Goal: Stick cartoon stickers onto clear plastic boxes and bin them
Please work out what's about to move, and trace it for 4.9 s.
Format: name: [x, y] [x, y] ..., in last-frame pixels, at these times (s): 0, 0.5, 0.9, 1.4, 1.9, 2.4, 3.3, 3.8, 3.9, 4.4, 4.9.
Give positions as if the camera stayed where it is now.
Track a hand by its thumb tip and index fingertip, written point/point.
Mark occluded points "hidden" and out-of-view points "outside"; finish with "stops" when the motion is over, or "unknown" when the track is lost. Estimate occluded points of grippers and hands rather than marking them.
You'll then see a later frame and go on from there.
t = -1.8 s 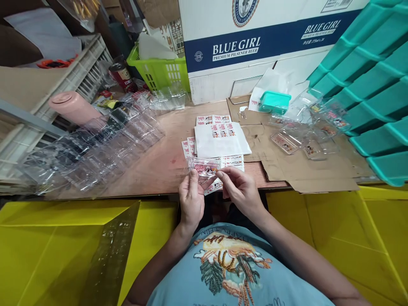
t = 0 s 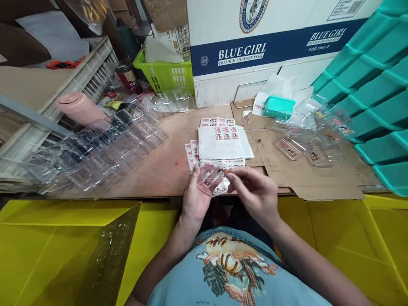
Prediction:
clear plastic box: [210, 177] [212, 175] [213, 176] [212, 177] [209, 175] [209, 176] [265, 125] [262, 129] [261, 130] [258, 133] [258, 133]
white backing sheet with several stickers: [224, 143] [224, 143] [224, 143] [224, 143] [224, 143] [224, 143] [219, 135] [226, 143] [224, 154] [219, 160] [224, 177]
full cartoon sticker sheet: hidden hidden hidden hidden hidden hidden hidden [222, 116] [214, 121] [198, 116] [173, 119]
left hand: [197, 166]/[205, 164] [197, 167]/[206, 164] [197, 166]/[205, 164] [197, 166]/[206, 164] [204, 170]/[208, 167] [205, 171]/[206, 170] [213, 137]/[207, 129] [217, 145]/[211, 131] [213, 146]/[209, 134] [216, 158]/[215, 155] [214, 163]/[217, 164]
right hand: [226, 186]/[225, 187] [227, 173]/[227, 178] [229, 172]/[228, 177] [226, 173]/[226, 176] [228, 169]/[224, 180] [222, 187]/[222, 164] [248, 131]/[248, 120] [237, 129]/[247, 100] [239, 136]/[244, 106] [221, 155]/[216, 150] [219, 150]/[216, 155]

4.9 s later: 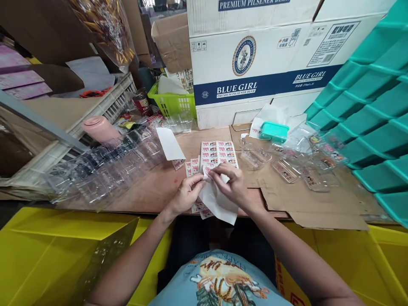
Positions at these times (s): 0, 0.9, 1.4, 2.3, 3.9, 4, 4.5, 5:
white backing sheet with several stickers: [219, 197] [226, 189] [227, 203] stops
small teal box: [274, 132] [274, 132] [274, 132] [278, 132] [231, 139] stops
nearly empty white backing sheet: hidden hidden hidden [271, 121] [267, 119] [266, 121] [266, 114] [162, 152]
cartoon sticker: [208, 172] [253, 149] [251, 171] [327, 195] [301, 184] [302, 185] [318, 195] [275, 177]
left hand: [208, 183]/[212, 184] [205, 180]/[205, 176] [191, 153]/[190, 149] [270, 141]/[280, 122] [260, 125]/[251, 123] [262, 123]/[255, 121] [254, 120]/[248, 117] [243, 175]/[246, 182]
right hand: [214, 171]/[211, 176] [261, 144]/[259, 150] [264, 165]/[259, 170] [346, 197]/[333, 199] [317, 185]/[309, 186] [316, 187]/[308, 187] [336, 197]/[327, 197] [282, 178]/[278, 178]

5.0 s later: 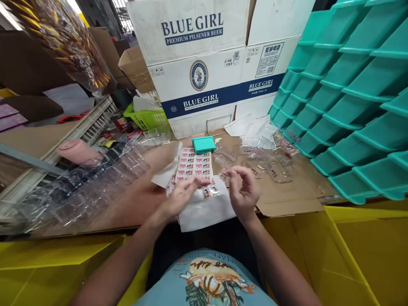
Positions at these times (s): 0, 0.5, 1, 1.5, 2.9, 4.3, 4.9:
clear plastic box: hidden hidden hidden hidden hidden [22, 280] [119, 211]
cartoon sticker: [226, 175] [182, 184] [239, 145] [240, 141] [76, 180] hidden [119, 210]
left hand: [200, 177]/[207, 183] [164, 186]/[186, 178] [183, 180]/[183, 167] [198, 177]/[200, 173] [77, 224]/[34, 224] outside/[21, 274] [123, 216]/[126, 207]
right hand: [231, 175]/[228, 175] [196, 182]/[196, 183] [238, 169]/[245, 153] [239, 161]/[239, 141] [98, 196]/[70, 177] unknown

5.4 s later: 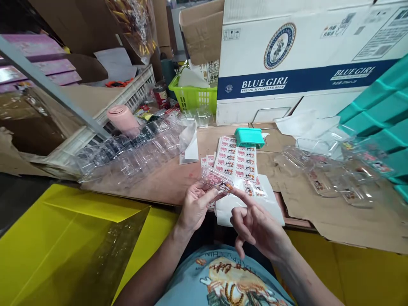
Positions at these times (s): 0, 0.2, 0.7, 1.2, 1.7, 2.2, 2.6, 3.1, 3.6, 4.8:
clear plastic box: [215, 180] [220, 179] [220, 175] [219, 176] [229, 175] [343, 155] hidden hidden hidden hidden
nearly empty white backing sheet: [189, 143] [189, 143] [189, 143] [189, 143] [189, 143] [189, 143] [189, 143] [194, 136] [247, 142] [242, 170]
cartoon sticker: [219, 183] [223, 180] [223, 177] [222, 179] [229, 175] hidden hidden hidden hidden hidden
cartoon sticker: hidden hidden hidden hidden hidden hidden hidden hidden [227, 149] [237, 164]
left hand: [221, 190]/[221, 180] [224, 188]/[224, 177] [225, 184]/[225, 175] [216, 176]/[219, 178] [224, 178]/[225, 180] [234, 181]/[228, 164] [201, 154]/[201, 148] [205, 163]/[207, 154] [212, 151]/[215, 152] [237, 168]/[237, 168]
right hand: [251, 208]/[230, 188] [252, 204]/[232, 187] [250, 198]/[232, 184] [244, 198]/[228, 183] [231, 206]/[244, 176] [345, 164]/[367, 147] [302, 152]/[312, 138] [200, 122]/[205, 126] [254, 143]/[253, 146] [240, 171]/[237, 167]

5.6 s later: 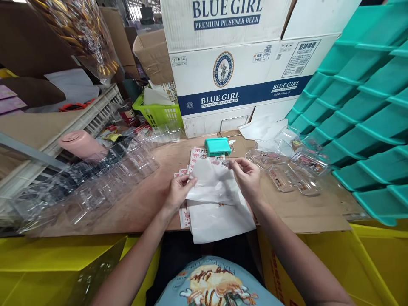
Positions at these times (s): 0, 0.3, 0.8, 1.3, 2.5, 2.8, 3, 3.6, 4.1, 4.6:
clear plastic box: hidden hidden hidden [144, 160] [162, 162] [181, 176] [189, 189] [202, 187] [200, 187] [201, 190]
nearly empty white backing sheet: [212, 182] [134, 212] stops
cartoon sticker: [222, 163] [218, 167] [202, 169] [158, 133] [189, 119] [202, 116] [205, 169] [207, 189] stops
left hand: [198, 179]/[197, 180] [211, 175]/[214, 170] [202, 174]/[205, 167] [165, 185]/[162, 172] [158, 177]/[155, 162] [185, 174]/[189, 174] [193, 186]/[195, 178] [206, 194]/[206, 185] [205, 196]/[206, 186] [199, 191]/[202, 188]
right hand: [230, 162]/[230, 168] [223, 170]/[219, 169] [213, 172]/[212, 173] [149, 156]/[157, 134] [173, 152]/[191, 128] [189, 165]/[204, 130] [225, 195]/[213, 175] [229, 211]/[213, 198] [227, 208]/[212, 197] [224, 206]/[212, 196]

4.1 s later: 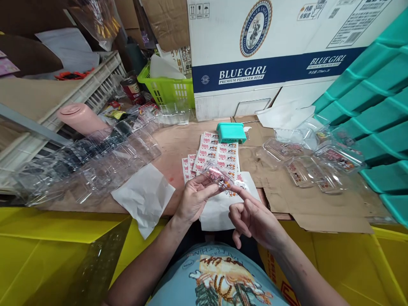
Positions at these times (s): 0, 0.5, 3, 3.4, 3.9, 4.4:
clear plastic box: [217, 177] [218, 180] [360, 151] [350, 148] [349, 154] [349, 154]
white backing sheet with several stickers: [226, 205] [226, 205] [226, 205] [226, 205] [228, 201] [206, 231]
left hand: [220, 186]/[221, 175] [213, 180]/[217, 177] [172, 196]/[173, 186] [202, 171]/[200, 167] [192, 183]/[192, 179] [205, 191]/[210, 188]
right hand: [245, 201]/[227, 187] [243, 199]/[227, 187] [357, 152]/[390, 136] [342, 145]/[355, 130] [227, 195]/[226, 174] [237, 248]/[216, 240]

